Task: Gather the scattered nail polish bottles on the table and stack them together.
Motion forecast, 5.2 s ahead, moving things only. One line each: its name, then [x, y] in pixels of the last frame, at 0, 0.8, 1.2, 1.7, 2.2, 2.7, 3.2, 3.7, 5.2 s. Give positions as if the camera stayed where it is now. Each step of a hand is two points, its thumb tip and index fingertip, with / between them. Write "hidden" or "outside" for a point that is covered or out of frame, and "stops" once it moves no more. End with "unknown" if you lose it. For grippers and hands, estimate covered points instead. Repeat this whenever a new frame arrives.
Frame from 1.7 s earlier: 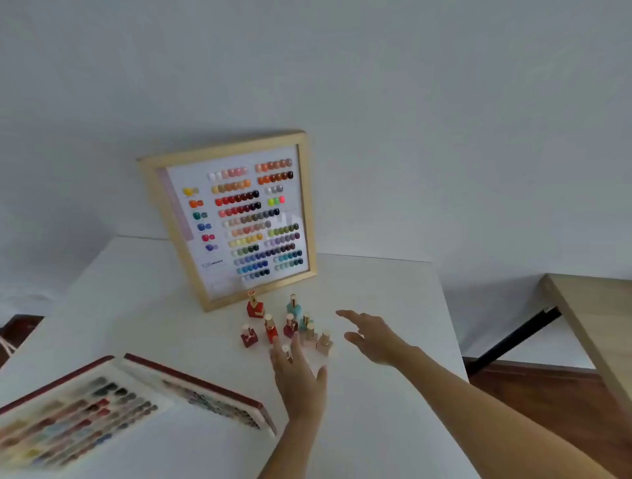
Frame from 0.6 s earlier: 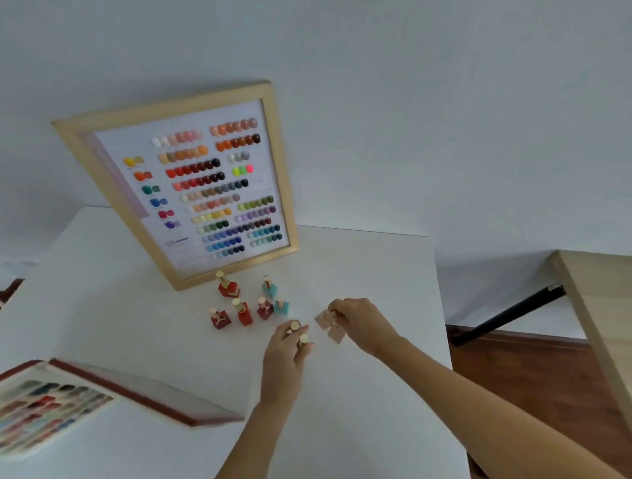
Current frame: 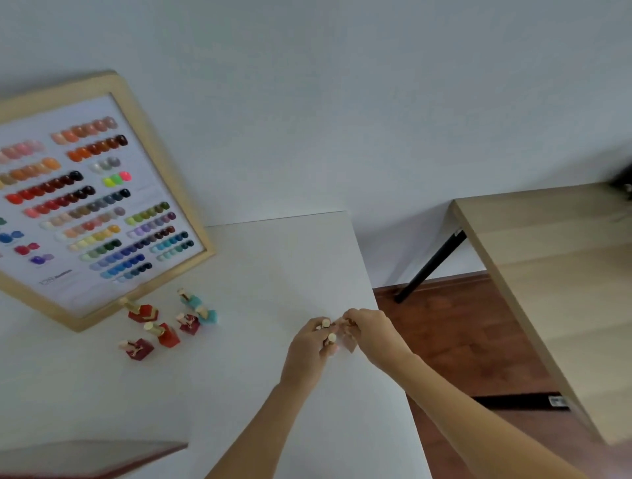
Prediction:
bright red nail polish bottle: [141, 312] [141, 312] [141, 312] [141, 312] [141, 312] [141, 312] [141, 312] [141, 312] [239, 315]
bright red nail polish bottle: [164, 335] [164, 335] [164, 335] [156, 333] [172, 334] [290, 325] [310, 328] [307, 335] [307, 335]
dark red nail polish bottle: [138, 349] [138, 349] [138, 349] [138, 342] [154, 340] [274, 319] [298, 320] [296, 326] [296, 326]
dark red nail polish bottle: [188, 323] [188, 323] [188, 323] [186, 325] [210, 323] [300, 304] [316, 311] stops
turquoise nail polish bottle: [190, 299] [190, 299] [190, 299] [190, 299] [190, 299] [190, 299] [190, 299] [190, 299] [270, 291]
turquoise nail polish bottle: [206, 315] [206, 315] [206, 315] [217, 320] [228, 325] [315, 310] [327, 317] stops
left hand: [332, 342]/[340, 328] [294, 353]/[312, 325] [180, 327]/[155, 319] [157, 328]/[146, 327] [172, 332]/[162, 329] [288, 328]/[287, 318] [306, 331]/[308, 326] [254, 325]/[253, 297] [228, 310]/[224, 299]
right hand: [350, 322]/[348, 322] [364, 320]/[334, 283] [231, 308]/[213, 294] [185, 316]/[167, 314] [216, 309]/[207, 311] [309, 295]/[300, 297] [327, 306]/[313, 309] [277, 276]/[265, 270] [271, 283]/[267, 282]

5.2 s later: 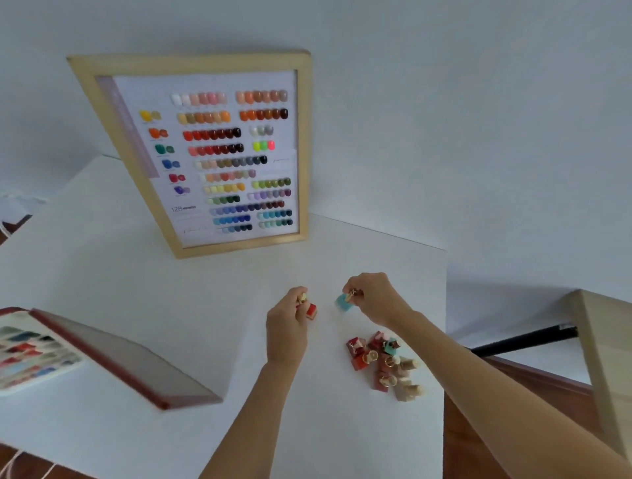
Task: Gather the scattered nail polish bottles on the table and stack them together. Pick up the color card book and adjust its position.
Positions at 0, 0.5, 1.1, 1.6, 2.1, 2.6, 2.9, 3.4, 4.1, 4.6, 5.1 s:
red-covered color card book: [64, 344] [64, 344] [64, 344] [64, 344] [75, 352] [103, 324] [79, 298] outside outside stops
bright red nail polish bottle: [308, 308] [336, 345] [335, 350] stops
turquoise nail polish bottle: [346, 300] [368, 326] [366, 331] stops
left hand: [305, 301]/[305, 289] [340, 342]/[342, 332] [339, 352]/[333, 331] [277, 443]/[277, 404] outside outside outside outside outside outside [52, 244]/[47, 222]
right hand: [351, 294]/[347, 290] [380, 321]/[370, 314] [377, 325]/[366, 310] [312, 356]/[305, 340] [163, 440]/[175, 397] [183, 392]/[198, 375] [161, 343]/[170, 333] [76, 268]/[86, 262] [61, 228]/[72, 223] [87, 244]/[107, 228] [228, 251]/[239, 240]

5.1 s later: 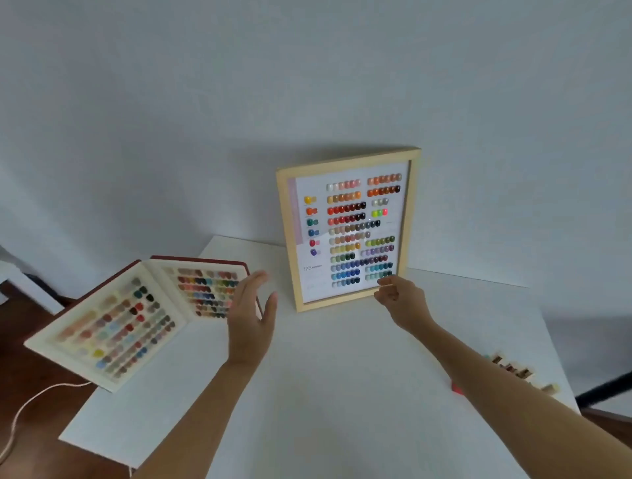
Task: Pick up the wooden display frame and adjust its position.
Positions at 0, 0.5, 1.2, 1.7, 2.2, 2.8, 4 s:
wooden display frame: [350, 231] [345, 228] [349, 228] [365, 222] stops
left hand: [274, 291]/[268, 277] [300, 251]/[288, 233] [298, 236]/[289, 220] [308, 220]/[303, 203] stops
right hand: [376, 293]/[379, 285] [405, 261]/[408, 257] [408, 238]/[408, 236] [417, 240]/[419, 238] [419, 241]/[421, 237] [419, 241]/[421, 236] [418, 239]/[425, 232]

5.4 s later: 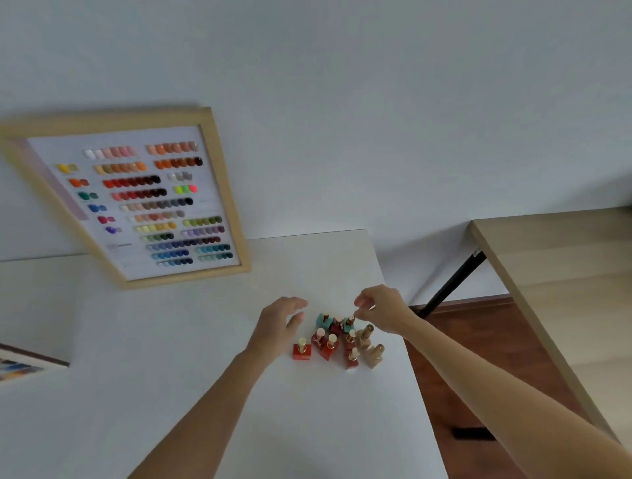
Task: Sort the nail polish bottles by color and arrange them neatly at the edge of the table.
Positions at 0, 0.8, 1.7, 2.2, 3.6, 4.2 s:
turquoise nail polish bottle: [325, 320] [339, 294] [350, 291] [350, 291] [350, 291] [354, 281]
turquoise nail polish bottle: [348, 324] [358, 292] [360, 289] [360, 289] [360, 289] [361, 278]
beige nail polish bottle: [364, 338] [364, 338] [364, 337] [367, 327] [329, 272] [334, 270]
beige nail polish bottle: [373, 356] [373, 356] [373, 356] [384, 342] [323, 280] [327, 274]
left hand: [300, 312]/[307, 302] [338, 293]/[337, 285] [367, 330]/[380, 320] [370, 314]/[371, 307] [316, 295]/[313, 265] [331, 284]/[329, 264]
right hand: [356, 312]/[357, 307] [364, 287]/[359, 282] [389, 365]/[382, 347] [380, 345]/[384, 347] [380, 266]/[362, 243] [347, 293]/[358, 276]

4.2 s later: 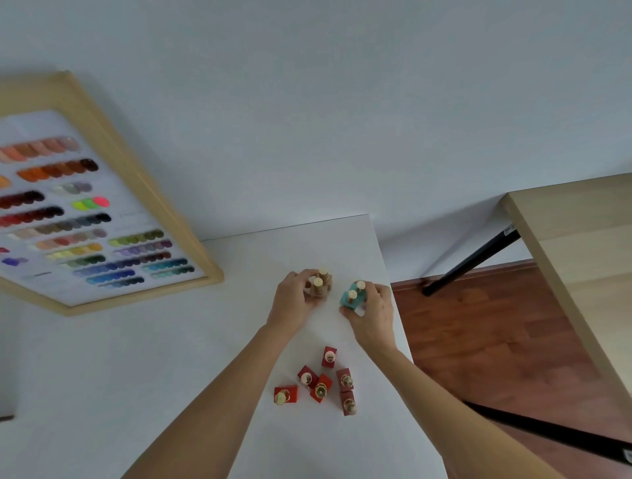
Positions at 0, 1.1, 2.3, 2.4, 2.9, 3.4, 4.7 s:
bright red nail polish bottle: [285, 395] [285, 395] [282, 398] [275, 392] [261, 346] [254, 356] [255, 357]
bright red nail polish bottle: [321, 389] [321, 389] [321, 389] [321, 389] [321, 389] [321, 389] [255, 381]
dark red nail polish bottle: [329, 357] [329, 357] [330, 362] [326, 357] [320, 342] hidden [313, 348]
turquoise nail polish bottle: [350, 298] [355, 219] stops
turquoise nail polish bottle: [359, 290] [352, 207] stops
beige nail polish bottle: [324, 281] [338, 208] stops
beige nail polish bottle: [315, 287] [339, 221] stops
left hand: [321, 297]/[318, 271] [335, 230]/[339, 230] [284, 415]/[286, 397] [277, 406]/[276, 388] [260, 360]/[256, 341] [259, 352]/[250, 330] [259, 396]/[243, 360]
right hand: [342, 308]/[357, 284] [362, 233]/[354, 220] [335, 373]/[320, 362] [332, 364]/[322, 355] [313, 349]/[319, 332] [298, 374]/[303, 368] [325, 366]/[318, 359]

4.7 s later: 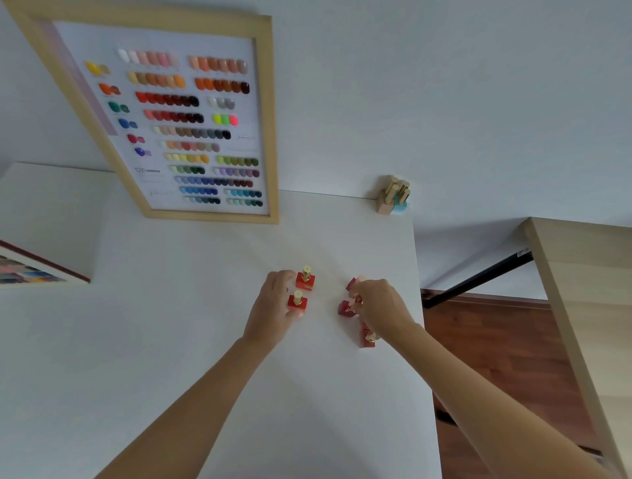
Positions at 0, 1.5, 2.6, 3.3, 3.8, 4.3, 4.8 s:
bright red nail polish bottle: [305, 279] [341, 208] [362, 187] stops
bright red nail polish bottle: [297, 301] [341, 220] [360, 200] stops
dark red nail polish bottle: [348, 308] [363, 213] [375, 201] stops
dark red nail polish bottle: [353, 284] [363, 201] [378, 187] stops
reddish-brown nail polish bottle: [369, 321] [369, 321] [369, 321] [369, 321] [345, 326] [355, 321] [338, 230]
reddish-brown nail polish bottle: [368, 339] [368, 339] [368, 339] [368, 339] [371, 327] [350, 332] [333, 237]
left hand: [301, 311]/[296, 279] [344, 227]/[338, 205] [370, 211]/[357, 200] [351, 308]/[379, 300] [343, 335]/[350, 329] [350, 337]/[356, 315] [341, 247]/[334, 228]
right hand: [361, 299]/[354, 295] [374, 210]/[366, 209] [395, 212]/[395, 207] [401, 320]/[392, 311] [372, 335]/[372, 333] [371, 325]/[357, 318] [360, 259]/[377, 240]

